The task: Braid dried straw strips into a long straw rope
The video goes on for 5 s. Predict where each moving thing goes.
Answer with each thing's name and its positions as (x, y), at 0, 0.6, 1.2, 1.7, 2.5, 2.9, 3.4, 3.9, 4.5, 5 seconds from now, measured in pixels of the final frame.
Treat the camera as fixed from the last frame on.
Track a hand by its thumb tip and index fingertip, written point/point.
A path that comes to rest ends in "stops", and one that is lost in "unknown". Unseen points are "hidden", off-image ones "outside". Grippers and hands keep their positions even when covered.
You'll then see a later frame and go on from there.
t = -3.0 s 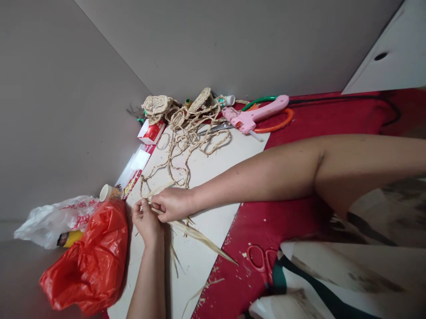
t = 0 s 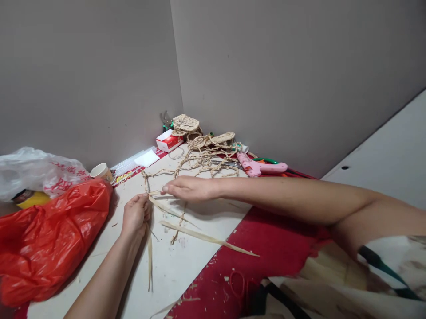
left hand: (151, 193)/(146, 200) (151, 192)/(147, 199) (152, 192)/(149, 195) (152, 193)/(150, 195) (150, 192)/(147, 193) (153, 194)/(148, 194) (150, 196)/(148, 193) (155, 202)/(154, 195) (155, 195)/(154, 204) (158, 196)/(154, 205)
right hand: (163, 193)/(170, 203) (155, 193)/(156, 194) (153, 196)/(157, 197) (153, 199)/(154, 202) (145, 183)/(153, 189) (143, 195)/(156, 199) (148, 195)/(150, 205) (149, 198)/(157, 197) (153, 200)/(154, 203) (159, 203)/(162, 206)

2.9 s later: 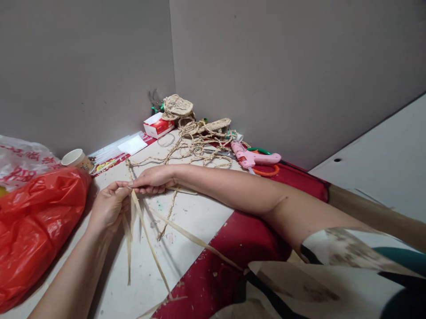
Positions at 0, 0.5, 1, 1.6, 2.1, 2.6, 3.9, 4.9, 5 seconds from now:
left hand: (136, 187)/(131, 186) (133, 189)/(131, 185) (139, 195)/(138, 187) (139, 188)/(138, 198) (142, 189)/(138, 198) (144, 190)/(140, 198) (142, 189)/(142, 197) (129, 190)/(130, 191) (136, 191)/(137, 198)
right hand: (124, 188)/(141, 192) (131, 188)/(133, 198) (132, 190)/(141, 189) (136, 193)/(138, 196) (144, 195)/(148, 199) (149, 188)/(151, 193) (135, 191)/(148, 197) (136, 196)/(136, 198) (138, 196)/(137, 200)

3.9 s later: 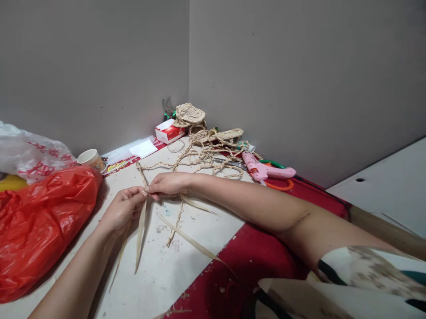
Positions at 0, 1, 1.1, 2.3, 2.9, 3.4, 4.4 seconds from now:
left hand: (152, 192)/(151, 200) (139, 192)/(139, 193) (145, 193)/(145, 200) (151, 192)/(140, 204) (148, 191)/(145, 200) (149, 204)/(144, 212) (146, 197)/(146, 207)
right hand: (144, 193)/(157, 200) (145, 198)/(145, 201) (147, 198)/(146, 202) (153, 209)/(157, 212) (139, 190)/(151, 202) (147, 199)/(150, 204) (152, 201)/(155, 208)

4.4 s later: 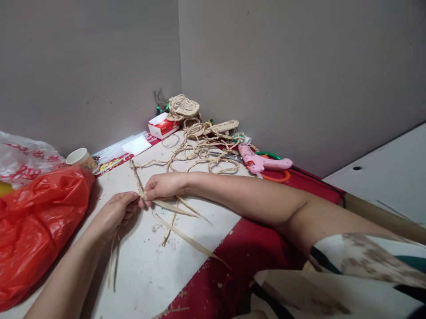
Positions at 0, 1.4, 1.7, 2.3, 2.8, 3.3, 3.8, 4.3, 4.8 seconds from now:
long dried straw strip: (194, 244) (194, 244) (194, 244) (194, 244) (194, 244) (194, 244) (215, 266) (167, 197) (236, 62)
left hand: (140, 197)/(140, 208) (144, 193)/(141, 203) (146, 195)/(147, 205) (153, 222)/(145, 231) (147, 193)/(144, 209) (145, 197)/(142, 203) (139, 195)/(137, 200) (145, 198)/(144, 201) (147, 198)/(146, 203)
right hand: (146, 201)/(150, 207) (139, 184)/(153, 191) (136, 199)/(151, 203) (140, 205)/(150, 202) (144, 203)/(146, 208) (156, 197)/(159, 204) (178, 261)/(181, 249) (164, 203)/(165, 208) (229, 100)/(197, 116)

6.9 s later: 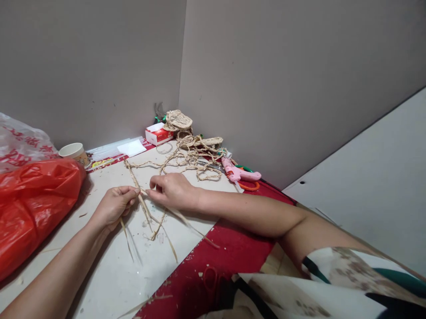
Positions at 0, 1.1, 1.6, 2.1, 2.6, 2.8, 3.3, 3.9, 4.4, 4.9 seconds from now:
braided straw rope with loose strands: (136, 185) (135, 182) (135, 181) (136, 182) (138, 182) (139, 183) (137, 173) (140, 182) stops
long dried straw strip: (183, 220) (157, 230) (125, 246) (118, 252) (113, 246) (114, 244) (116, 243) (118, 243) (119, 247) (131, 247)
left hand: (143, 190)/(135, 201) (144, 189)/(141, 196) (143, 191)/(139, 190) (144, 193)/(135, 190) (143, 188)/(135, 191) (142, 194)/(140, 194) (147, 204)/(143, 181) (142, 191)/(142, 196) (147, 194)/(145, 203) (149, 192)/(143, 202)
right hand: (148, 192)/(152, 190) (141, 196)/(142, 206) (138, 178)/(146, 187) (130, 190)/(145, 200) (138, 193)/(148, 197) (140, 195)/(147, 199) (141, 196)/(152, 195) (141, 195)/(143, 200) (147, 198)/(151, 203) (149, 196)/(152, 203)

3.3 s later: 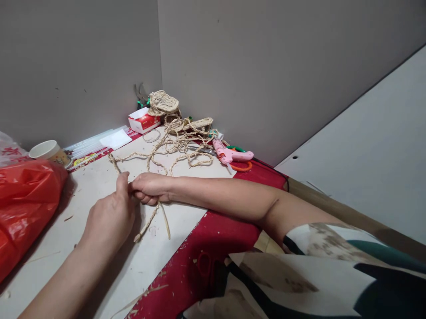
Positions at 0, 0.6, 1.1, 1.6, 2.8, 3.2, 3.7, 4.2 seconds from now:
braided straw rope with loose strands: (118, 169) (123, 179) (126, 180) stops
long dried straw strip: (102, 247) (104, 247) (107, 250) (121, 247) (114, 255) (107, 257) (140, 244) (167, 232)
left hand: (134, 200)/(128, 176) (126, 189)/(127, 193) (133, 190)/(132, 199) (134, 188)/(130, 198) (134, 190)/(131, 197) (138, 194)/(135, 200) (134, 203)/(131, 206) unknown
right hand: (127, 193)/(138, 191) (127, 193)/(129, 198) (133, 194)/(139, 198) (136, 192)/(141, 198) (124, 177)/(138, 185) (125, 195)/(144, 198) (126, 193)/(138, 194) (129, 196)/(129, 198)

